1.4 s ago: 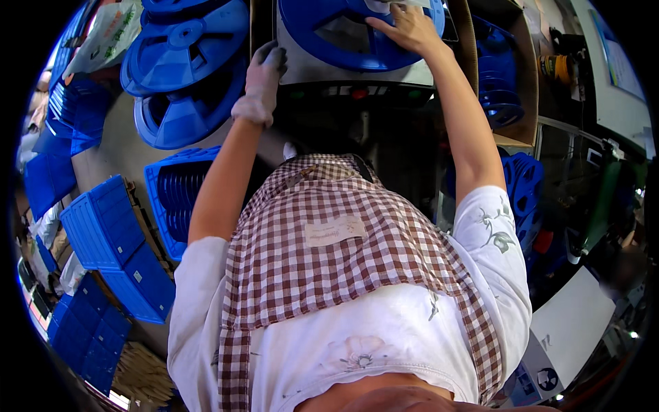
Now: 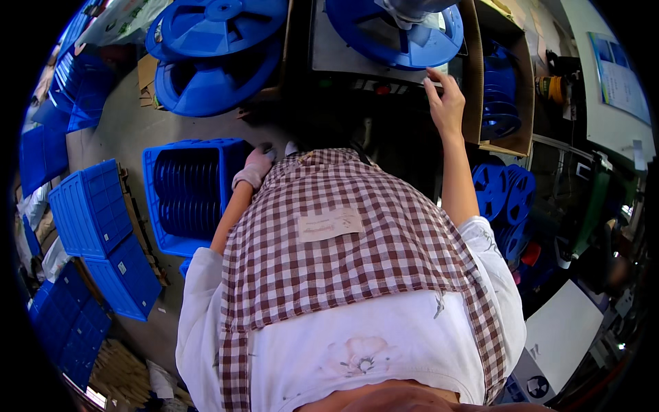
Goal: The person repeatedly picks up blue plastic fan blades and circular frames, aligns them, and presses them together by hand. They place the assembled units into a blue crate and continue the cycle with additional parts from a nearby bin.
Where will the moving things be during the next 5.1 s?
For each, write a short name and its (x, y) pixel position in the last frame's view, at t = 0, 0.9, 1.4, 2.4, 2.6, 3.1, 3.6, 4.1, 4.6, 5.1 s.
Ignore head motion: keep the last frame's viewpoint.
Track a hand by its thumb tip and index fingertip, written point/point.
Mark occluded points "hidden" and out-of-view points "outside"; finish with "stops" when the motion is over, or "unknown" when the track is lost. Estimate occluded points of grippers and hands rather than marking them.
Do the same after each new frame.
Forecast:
blue plastic spoked reel: (395, 19) (396, 10) (366, 20) (225, 31) (207, 33) (214, 25) (195, 21) (221, 8) (201, 10) (209, 2)
left hand: (275, 151)/(271, 144) (255, 173)/(253, 171) (265, 163)/(264, 161) (273, 115)/(268, 112) (282, 136)/(278, 135) (216, 147)/(204, 139) (210, 152)/(206, 142) (230, 145)/(218, 133) (210, 159)/(203, 150) (218, 154)/(212, 141)
right hand: (427, 81)/(430, 71) (383, 51)/(382, 33) (420, 54)/(419, 34) outside outside outside outside outside outside outside

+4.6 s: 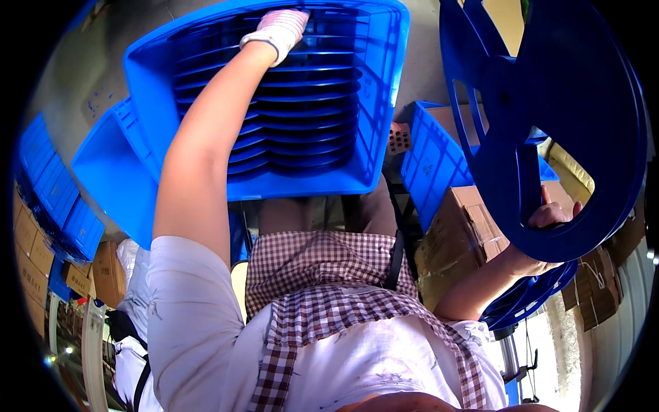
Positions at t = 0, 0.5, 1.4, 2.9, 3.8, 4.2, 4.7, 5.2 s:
blue plastic spoked reel: (525, 103) (526, 101) (354, 66) (304, 59) hidden hidden hidden hidden
blue plastic spoked reel: (276, 27) (284, 36) (316, 196) (327, 184) (358, 94) (426, 109) (429, 119) (503, 131)
left hand: (291, 28)/(300, 16) (300, 36)/(315, 26) (312, 223)/(315, 209) (314, 228)/(317, 210) (258, 116)/(267, 100) (369, 125)/(376, 90) (383, 162)/(419, 170) (377, 166)/(396, 164)
right hand: (563, 231)/(542, 207) (558, 206)/(539, 201) (408, 60)/(400, 42) (367, 70)/(375, 52) (449, 107)/(445, 95) (483, 141)/(470, 117) (476, 176)/(467, 154) (490, 197)/(495, 182)

